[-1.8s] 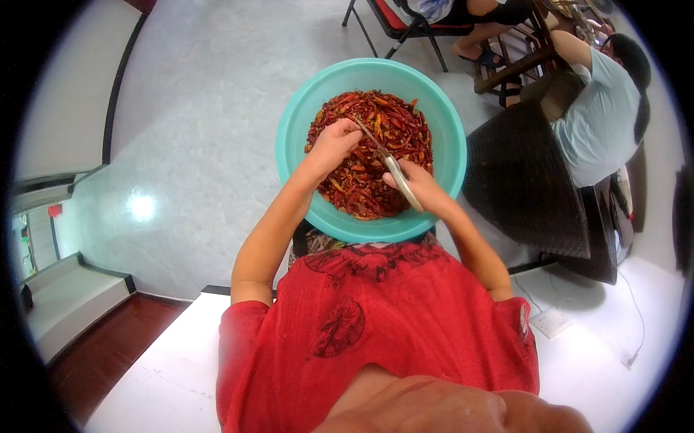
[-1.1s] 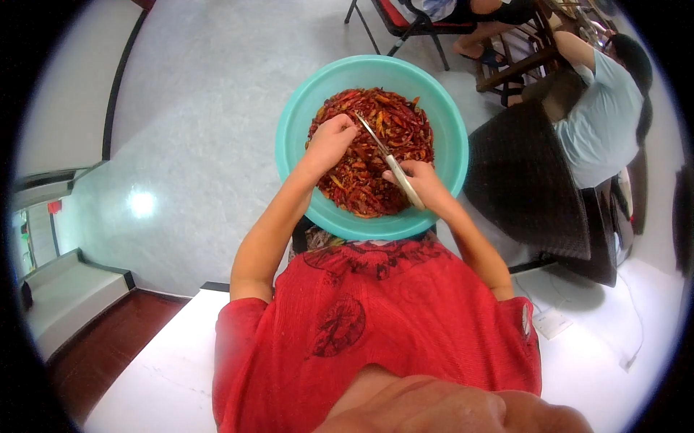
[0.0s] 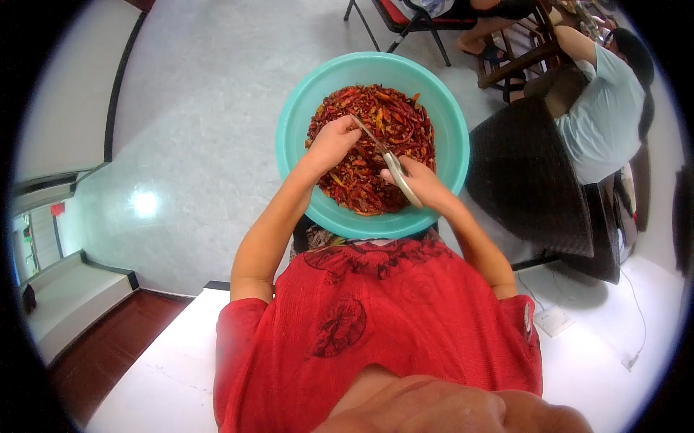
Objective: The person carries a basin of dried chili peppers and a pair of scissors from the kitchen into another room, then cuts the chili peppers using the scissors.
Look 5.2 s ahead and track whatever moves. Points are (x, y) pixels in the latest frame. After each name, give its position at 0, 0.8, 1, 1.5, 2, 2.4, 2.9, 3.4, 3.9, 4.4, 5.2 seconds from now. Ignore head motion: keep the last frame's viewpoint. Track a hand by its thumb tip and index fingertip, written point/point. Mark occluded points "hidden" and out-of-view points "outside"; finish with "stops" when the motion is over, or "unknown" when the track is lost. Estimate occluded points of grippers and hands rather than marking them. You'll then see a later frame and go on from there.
scissors with pale handles: (387, 156) (386, 157) (386, 157) (388, 155) (390, 154) (388, 154) (387, 154) (406, 142) (412, 138) (399, 146) (387, 157)
dried chili pepper: hidden hidden hidden hidden hidden hidden hidden hidden (362, 131) (359, 115) (359, 122)
left hand: (359, 132)/(363, 129) (360, 131)/(361, 133) (356, 130)/(356, 133) (353, 127)/(348, 132) (355, 125)/(354, 130) (360, 127)/(358, 131) (361, 126)/(358, 131) (354, 132)/(353, 128) (361, 138)/(356, 134) (356, 115)/(357, 121) (360, 126)/(360, 130)
right hand: (382, 172)/(393, 171) (381, 173)/(392, 176) (382, 171)/(393, 179) (382, 169)/(394, 176) (384, 170)/(393, 172) (385, 170)/(392, 181) (384, 171)/(391, 174) (396, 157)/(396, 161) (405, 150)/(401, 157) (393, 161)/(395, 163) (383, 171)/(392, 179)

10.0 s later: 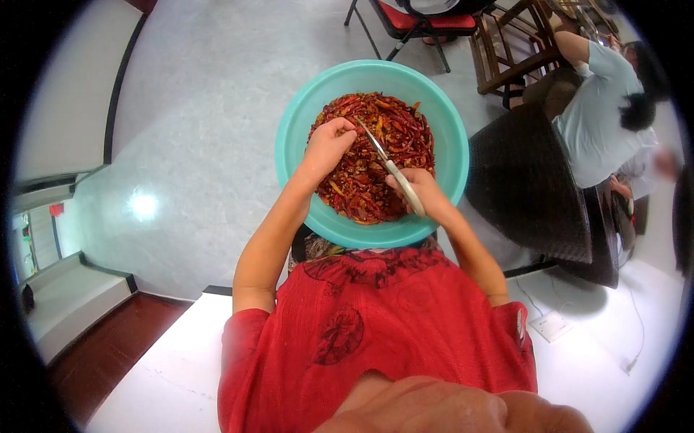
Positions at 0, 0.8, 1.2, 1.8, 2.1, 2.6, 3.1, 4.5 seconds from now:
scissors with pale handles: (389, 163) (383, 171) (384, 170) (384, 166) (382, 168) (387, 163) (394, 163) (372, 142)
left hand: (353, 135)/(354, 134) (352, 138)/(352, 141) (353, 135)/(353, 139) (348, 134)/(346, 137) (349, 134)/(347, 138) (348, 140)/(341, 136) (342, 135)/(341, 127) (296, 126)/(297, 126)
right hand: (387, 178)/(394, 191) (380, 185)/(390, 198) (382, 186)/(386, 192) (381, 183)/(391, 192) (379, 184)/(388, 184) (383, 178)/(391, 190) (389, 179)/(392, 189) (373, 158)/(376, 168)

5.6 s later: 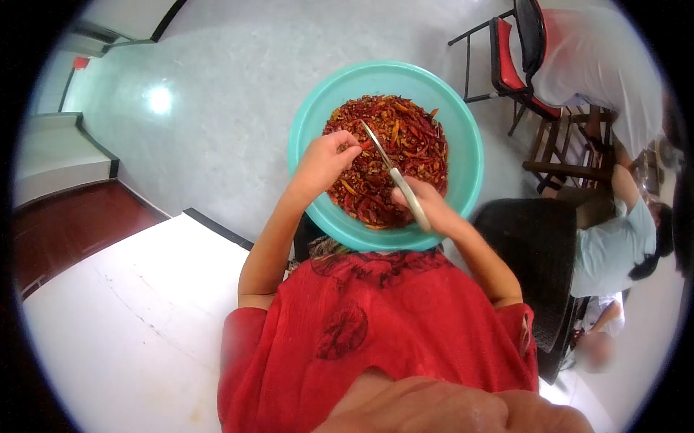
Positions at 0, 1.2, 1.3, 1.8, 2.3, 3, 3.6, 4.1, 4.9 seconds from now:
right hand: (392, 190)/(394, 193) (391, 191)/(395, 189) (389, 194)/(395, 186) (389, 192)/(396, 194) (386, 200)/(398, 191) (383, 203)/(396, 189) (389, 192)/(396, 188) (386, 194)/(393, 187) (382, 199)/(392, 185)

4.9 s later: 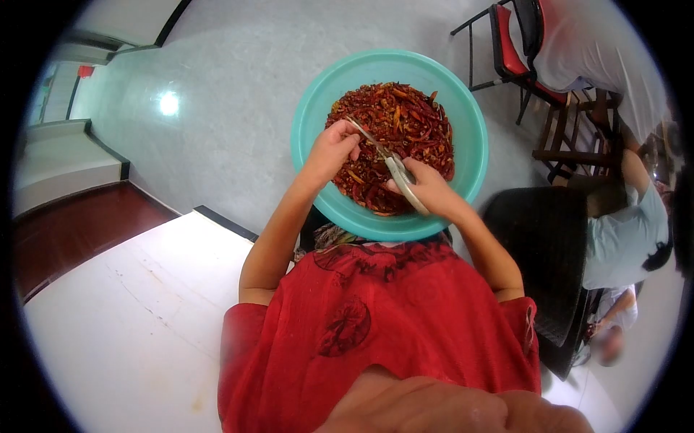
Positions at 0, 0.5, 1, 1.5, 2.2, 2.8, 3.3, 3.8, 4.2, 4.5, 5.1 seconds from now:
scissors with pale handles: (390, 161) (392, 160) (390, 159) (388, 159) (387, 161) (406, 139) (409, 140) (390, 160) stops
dried chili pepper: hidden hidden hidden hidden hidden hidden (362, 141) (355, 132) (361, 137) (354, 127) (358, 135)
left hand: (358, 137)/(361, 137) (359, 138)/(359, 142) (358, 136)/(362, 140) (356, 135)/(360, 141) (354, 133)/(358, 142) (356, 170)/(356, 161) (361, 144)/(361, 144) (357, 135)/(362, 135) (357, 138)/(360, 137) (352, 133)/(354, 133) (356, 139)/(356, 136)
right hand: (386, 183)/(397, 171) (389, 180)/(399, 179) (386, 185)/(404, 177) (386, 183)/(402, 175) (391, 180)/(401, 172) (407, 156)/(410, 163) (405, 160)/(407, 162) (390, 185)/(399, 172) (392, 179)/(402, 177) (391, 180)/(402, 170) (393, 178)/(403, 178)

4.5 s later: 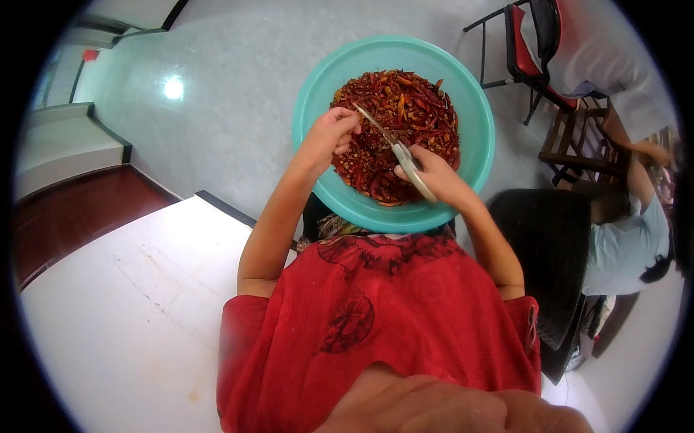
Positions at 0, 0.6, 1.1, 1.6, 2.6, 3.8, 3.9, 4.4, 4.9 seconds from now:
left hand: (356, 119)/(358, 119) (360, 126)/(360, 123) (359, 124)/(359, 123) (359, 124)/(359, 125) (360, 125)/(365, 129) (362, 126)/(366, 131) (362, 125)/(364, 132) (360, 130)/(359, 137) (359, 122)/(362, 128)

